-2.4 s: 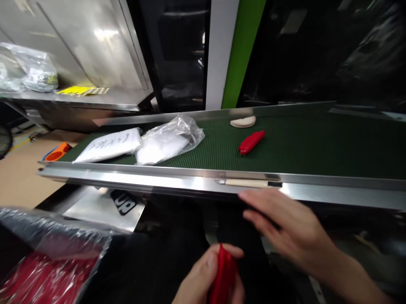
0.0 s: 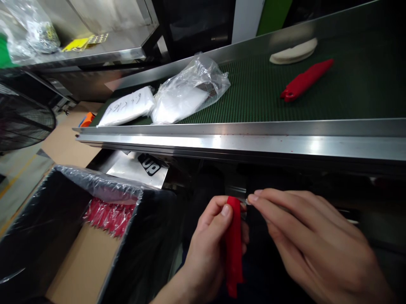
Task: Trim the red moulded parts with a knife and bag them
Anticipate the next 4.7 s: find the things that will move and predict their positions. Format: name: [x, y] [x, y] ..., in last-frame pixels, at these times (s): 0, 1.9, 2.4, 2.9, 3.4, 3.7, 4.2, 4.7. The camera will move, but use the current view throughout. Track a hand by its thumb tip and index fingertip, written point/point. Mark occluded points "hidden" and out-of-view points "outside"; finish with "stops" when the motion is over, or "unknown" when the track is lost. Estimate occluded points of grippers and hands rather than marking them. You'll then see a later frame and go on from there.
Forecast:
red moulded plastic handle: [233, 245] [218, 214] [233, 240] [235, 241] [240, 244] [238, 244] [238, 246] [241, 251]
cream-handled trimming knife: [279, 211] [281, 243] [288, 210] [294, 211] [320, 208] [309, 211] [308, 213] [323, 215]
left hand: [228, 204]/[239, 208] [218, 180]/[225, 183] [255, 219]/[243, 208] [257, 222]/[246, 214] [262, 231]/[255, 224] [250, 225]/[255, 216] [246, 220]/[256, 215] [248, 233]/[261, 227]
right hand: [274, 219]/[252, 201] [292, 249]/[262, 236] [283, 220]/[259, 202] [284, 221]/[263, 204] [302, 216]/[286, 195] [289, 226]/[268, 208] [289, 229]/[268, 210] [303, 219]/[285, 203]

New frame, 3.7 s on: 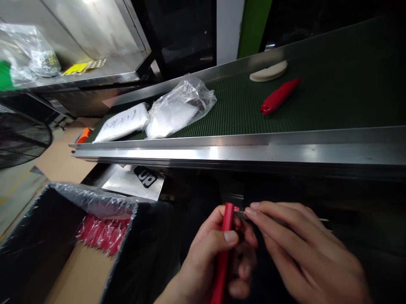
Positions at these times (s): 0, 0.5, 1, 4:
red moulded plastic handle: [223, 252] [223, 253] [226, 257] [232, 171]
cream-handled trimming knife: [279, 216] [279, 218] [291, 218] [287, 213]
left hand: [234, 233]/[239, 224] [230, 228]/[240, 223] [231, 241]/[243, 234] [286, 113]/[273, 97]
right hand: [270, 231]/[249, 215] [271, 234]/[249, 218] [282, 224]/[263, 210] [283, 210]/[273, 198]

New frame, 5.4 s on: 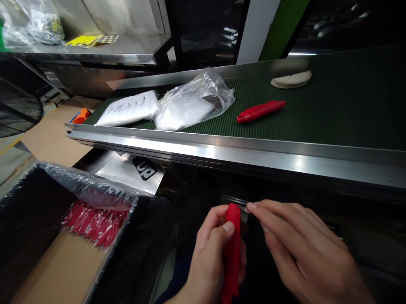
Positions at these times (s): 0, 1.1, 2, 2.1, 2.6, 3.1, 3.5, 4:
red moulded plastic handle: [232, 252] [222, 233] [218, 234] [222, 246] [231, 256] [232, 264] stops
cream-handled trimming knife: [282, 219] [278, 255] [285, 257] [289, 238] [293, 230] [296, 231] [290, 231] [291, 235]
left hand: [230, 219]/[240, 219] [220, 200]/[231, 197] [227, 204]/[227, 200] [245, 225]/[233, 210] [253, 234]/[239, 221] [251, 245]/[246, 235] [250, 246]/[251, 239] [247, 244]/[250, 232]
right hand: [272, 231]/[252, 209] [264, 263]/[240, 246] [283, 267]/[257, 249] [280, 249]/[258, 229] [277, 235]/[258, 219] [291, 242]/[268, 223] [282, 245]/[258, 227] [281, 247]/[259, 228]

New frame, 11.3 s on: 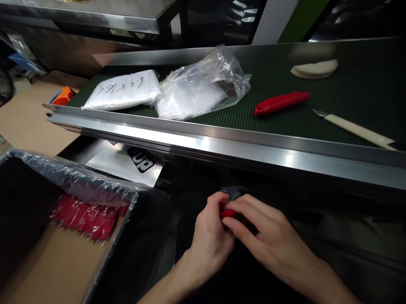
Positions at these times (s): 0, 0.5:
small clear plastic bag: [233, 194] [239, 213]
left hand: [231, 220]/[227, 199] [228, 201]/[226, 205]

